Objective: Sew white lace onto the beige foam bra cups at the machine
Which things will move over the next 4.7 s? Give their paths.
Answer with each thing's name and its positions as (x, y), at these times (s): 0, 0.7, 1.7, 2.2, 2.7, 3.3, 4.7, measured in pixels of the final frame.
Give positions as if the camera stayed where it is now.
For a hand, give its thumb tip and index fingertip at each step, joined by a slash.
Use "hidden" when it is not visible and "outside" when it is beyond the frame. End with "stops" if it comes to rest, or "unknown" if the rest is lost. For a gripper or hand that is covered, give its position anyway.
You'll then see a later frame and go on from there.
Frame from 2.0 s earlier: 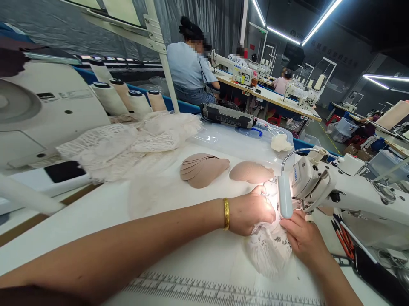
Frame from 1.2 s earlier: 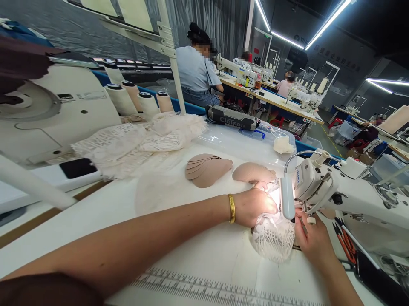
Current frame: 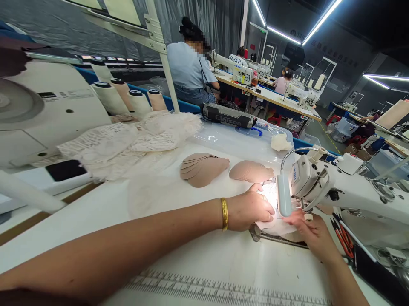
white lace piece: (275, 223) (272, 219) (272, 212) (274, 212) (272, 204) (269, 193) (257, 190)
beige foam bra cup: (275, 217) (274, 212) (273, 207) (274, 210) (272, 200) (271, 188) (272, 189)
white lace piece: (151, 196) (151, 196) (151, 196) (151, 196) (151, 196) (151, 196) (213, 265)
left hand: (251, 218)/(262, 224) (258, 209)/(269, 215) (256, 210)/(266, 216) (264, 215)/(266, 215) (267, 225)/(261, 226) (274, 216)/(270, 211) (225, 228)/(216, 223)
right hand: (293, 221)/(282, 224) (286, 219)/(280, 210) (294, 216)/(292, 216) (293, 219)/(289, 214) (283, 227)/(277, 230) (285, 219)/(279, 215) (241, 231)/(242, 237)

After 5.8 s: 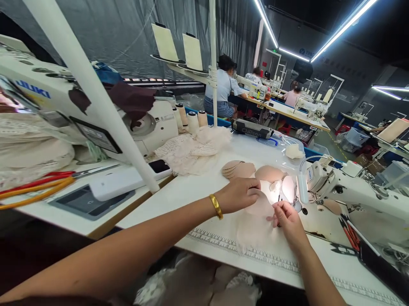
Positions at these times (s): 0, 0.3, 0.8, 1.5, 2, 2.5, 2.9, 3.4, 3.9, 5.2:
white lace piece: (256, 228) (255, 228) (266, 207) (269, 215) (270, 214) (279, 211) (280, 206) (272, 190) (258, 215) (286, 267)
beige foam bra cup: (259, 204) (263, 213) (271, 207) (282, 212) (282, 211) (285, 206) (286, 203) (284, 196) (270, 221) (290, 246)
left hand: (253, 197)/(255, 196) (263, 222)/(273, 210) (263, 211)/(261, 212) (279, 216)/(275, 218) (281, 219)/(280, 216) (284, 213)/(281, 211) (285, 210)/(285, 209) (281, 201)/(283, 202) (268, 232)/(273, 231) (273, 261)/(276, 264)
right hand: (276, 205)/(272, 211) (271, 218)/(271, 220) (287, 216)/(279, 214) (297, 220)/(287, 219) (296, 220)/(286, 220) (296, 214)/(290, 213) (297, 213)/(292, 214) (297, 212)/(292, 214) (282, 227)/(289, 211) (292, 239)/(289, 232)

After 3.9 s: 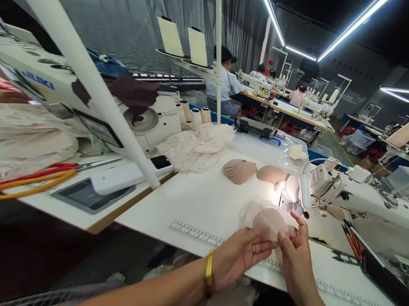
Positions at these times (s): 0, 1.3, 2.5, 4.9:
white lace piece: (259, 217) (286, 274) (286, 241) (295, 217)
beige foam bra cup: (271, 224) (291, 252) (290, 219) (293, 208)
left hand: (269, 237)/(273, 235) (273, 268)/(275, 271) (281, 227)/(280, 229) unknown
right hand: (283, 231)/(291, 214) (293, 245)/(290, 236) (305, 219)/(294, 217) (309, 217)/(302, 209)

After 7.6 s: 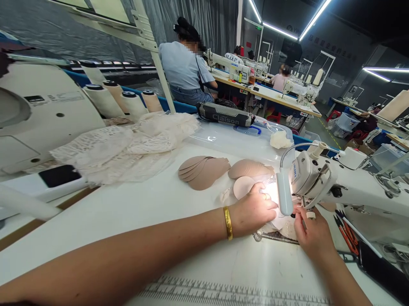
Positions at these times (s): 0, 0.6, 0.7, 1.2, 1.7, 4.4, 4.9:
white lace piece: (279, 221) (280, 222) (280, 222) (276, 213) (270, 197) hidden hidden
beige foam bra cup: (277, 212) (278, 212) (278, 213) (273, 201) (272, 187) hidden hidden
white lace piece: hidden hidden hidden hidden hidden (111, 119) (235, 279)
left hand: (266, 211)/(272, 216) (261, 213)/(263, 220) (261, 213)/(263, 220) (268, 228)/(266, 234) (270, 211)/(267, 217) (135, 137)/(154, 138) outside
right hand: (299, 216)/(290, 211) (299, 214)/(292, 210) (300, 214)/(292, 211) (292, 228)/(283, 231) (289, 219)/(283, 217) unknown

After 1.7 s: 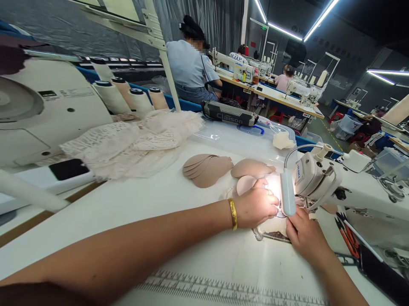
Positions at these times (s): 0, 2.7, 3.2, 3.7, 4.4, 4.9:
white lace piece: hidden (121, 115) (237, 277) outside (194, 299) (247, 227)
black thread snips: (346, 259) (346, 259) (346, 259) (343, 249) (261, 247) (280, 242)
left hand: (272, 211)/(268, 216) (144, 134)/(161, 135) outside (224, 267)/(240, 255) (230, 288)/(248, 249) (218, 222)/(214, 214)

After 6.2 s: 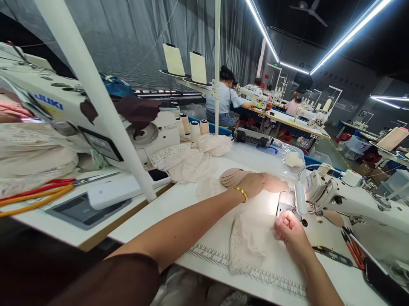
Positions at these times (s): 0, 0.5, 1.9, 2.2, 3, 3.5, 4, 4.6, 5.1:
white lace piece: (251, 241) (253, 242) (271, 209) (270, 210) (278, 209) (279, 202) (278, 199) (280, 200) (263, 228)
beige foam bra cup: (272, 183) (261, 200) (276, 216) (277, 220) (283, 213) (285, 207) (285, 204) (284, 199) (270, 229)
left hand: (265, 184)/(268, 179) (262, 191)/(260, 190) (273, 223)/(268, 229) (276, 225)/(270, 231) (285, 225)/(279, 223) (287, 219)/(289, 221) (284, 211)/(285, 219) (277, 206)/(282, 214) (253, 241)/(255, 250)
right hand: (275, 219)/(279, 225) (279, 215)/(277, 223) (293, 229)/(281, 227) (295, 232)/(284, 228) (296, 227)/(289, 226) (297, 226)/(291, 226) (299, 226)/(293, 228) (295, 223)/(292, 222) (285, 239)/(287, 230)

